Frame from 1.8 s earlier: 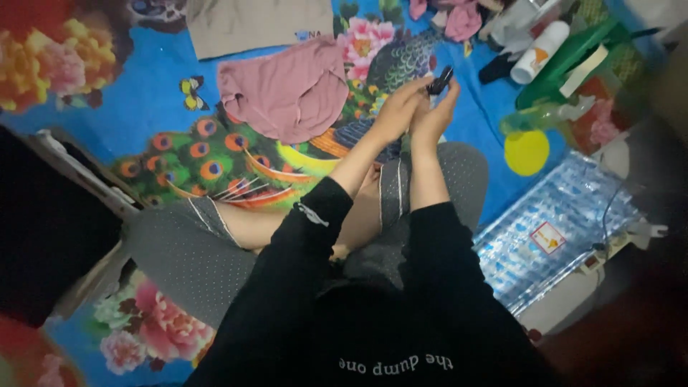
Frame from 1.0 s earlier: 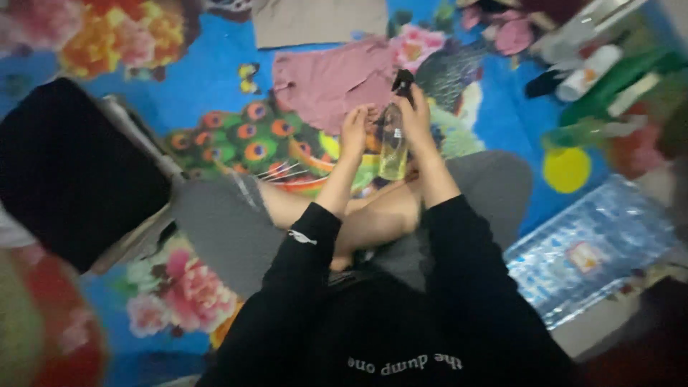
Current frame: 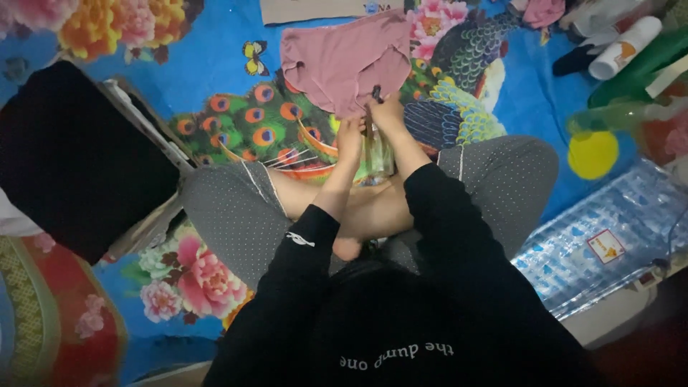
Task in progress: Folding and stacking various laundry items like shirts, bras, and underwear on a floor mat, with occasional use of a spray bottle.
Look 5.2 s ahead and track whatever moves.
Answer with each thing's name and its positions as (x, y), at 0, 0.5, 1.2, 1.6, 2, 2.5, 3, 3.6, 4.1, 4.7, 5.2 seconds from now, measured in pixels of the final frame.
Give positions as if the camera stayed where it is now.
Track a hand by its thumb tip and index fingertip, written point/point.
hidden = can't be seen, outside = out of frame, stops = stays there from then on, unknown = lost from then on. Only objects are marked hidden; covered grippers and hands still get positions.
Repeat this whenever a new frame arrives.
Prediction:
clear spray bottle with black nozzle: (377, 145) (444, 72) (515, 60) (506, 60) stops
maroon underwear: hidden hidden hidden outside outside outside outside (390, 40) (397, 64) (357, 86) (360, 81)
left hand: (356, 120)/(358, 119) (434, 100)/(432, 68) (505, 41)/(538, 24) outside outside outside outside outside (394, 89)/(382, 50) (313, 50)/(320, 43) (312, 51)/(312, 47)
right hand: (365, 100)/(392, 94) (440, 66)/(464, 41) (583, 45)/(575, 18) outside outside outside outside (474, 9)/(480, 1) (398, 34)/outside (405, 78)/(419, 19) (427, 53)/(420, 44)

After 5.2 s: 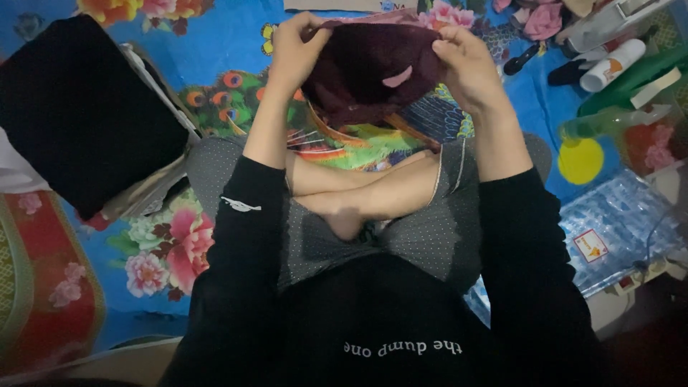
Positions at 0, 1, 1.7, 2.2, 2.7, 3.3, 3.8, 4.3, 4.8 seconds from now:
maroon underwear: (371, 67) (390, 84) (402, 89) (374, 80) (373, 78) (380, 81) (356, 77) (379, 80) (400, 53)
left hand: (326, 32)/(325, 29) (361, 60)/(372, 58) (333, 147)/(319, 154) (284, 87)/(278, 93) (276, 70)/(269, 75) (296, 42)/(279, 41) (338, 15)/(335, 19) (375, 57)/(369, 16) (296, 46)/(296, 39)
right hand: (438, 47)/(432, 38) (399, 90)/(414, 45) (460, 24)/(455, 30) (447, 117)/(453, 120) (456, 96)/(471, 94) (472, 58)/(489, 56) (374, 142)/(372, 130) (404, 29)/(407, 23) (522, 15)/(512, 12)

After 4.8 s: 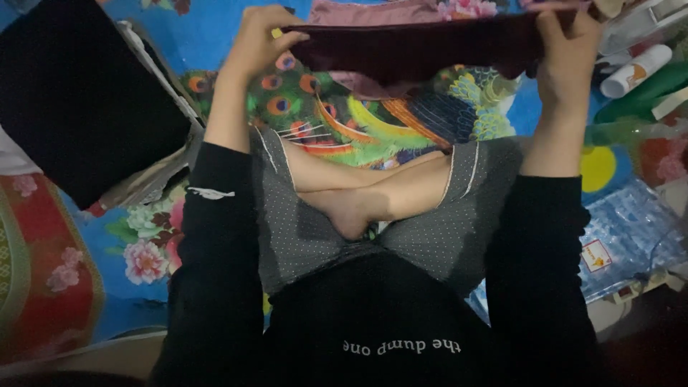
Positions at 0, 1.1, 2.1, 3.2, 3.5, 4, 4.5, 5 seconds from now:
clear spray bottle with black nozzle: (502, 85) (502, 85) (395, 121) (428, 101) (496, 44) (500, 58) stops
maroon underwear: (414, 48) (385, 49) (380, 54) (380, 54) (380, 54) (377, 50) (377, 57) (382, 71)
pink underwear: (371, 15) (371, 15) (371, 15) (371, 15) (371, 15) (371, 15) (371, 15) outside
left hand: (305, 36)/(305, 28) (416, 85)/(425, 66) (356, 51)/(361, 38) (320, 46)/(325, 36) (326, 22)/(331, 9) (333, 11)/outside (345, 25)/(347, 12) (372, 79)/(377, 73)
right hand: (547, 15)/(537, 11) (474, 66)/(485, 47) (403, 85)/(406, 78) (434, 52)/(453, 47) (493, 21)/(530, 13) (421, 15)/outside (419, 9)/(423, 11) outside

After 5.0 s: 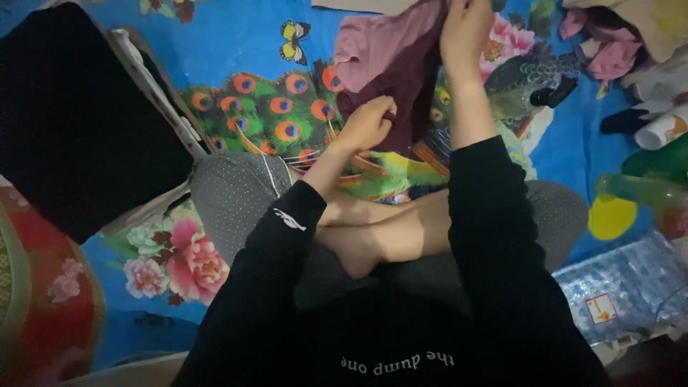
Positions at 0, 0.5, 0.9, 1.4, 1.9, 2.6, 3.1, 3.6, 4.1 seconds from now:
maroon underwear: (396, 108) (380, 105) (391, 122) (385, 118) (395, 127) (404, 125) (398, 139) (398, 137) (396, 153)
pink underwear: (385, 45) (494, 92) (510, 202) stops
left hand: (384, 121)/(390, 115) (320, 83)/(311, 82) (380, 107)/(373, 97) (327, 80)/(320, 66) (318, 90)/(292, 97) (275, 74)/(301, 98) (284, 93)/(276, 89) (275, 75)/(271, 66) (286, 110)/(284, 94)
right hand: outside (561, 42)/(570, 27) (386, 123)/(413, 95) (474, 109)/(472, 94) (478, 121)/(495, 101) (522, 113)/(501, 113) (505, 123)/(522, 125) (543, 112)/(550, 89) (539, 126)/(541, 111)

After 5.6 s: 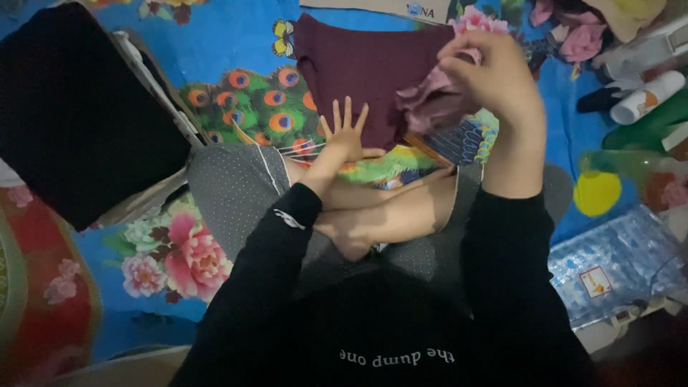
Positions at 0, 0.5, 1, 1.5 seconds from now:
pink underwear: (435, 99) (414, 92) (404, 79) (397, 68)
left hand: (383, 153)/(364, 106) (342, 70)/(349, 56) (336, 62)/(321, 54) (308, 53)/(285, 47)
right hand: (449, 67)/(445, 56) (511, 53)/(497, 27) (511, 47)/(489, 37) (476, 67)/(502, 47)

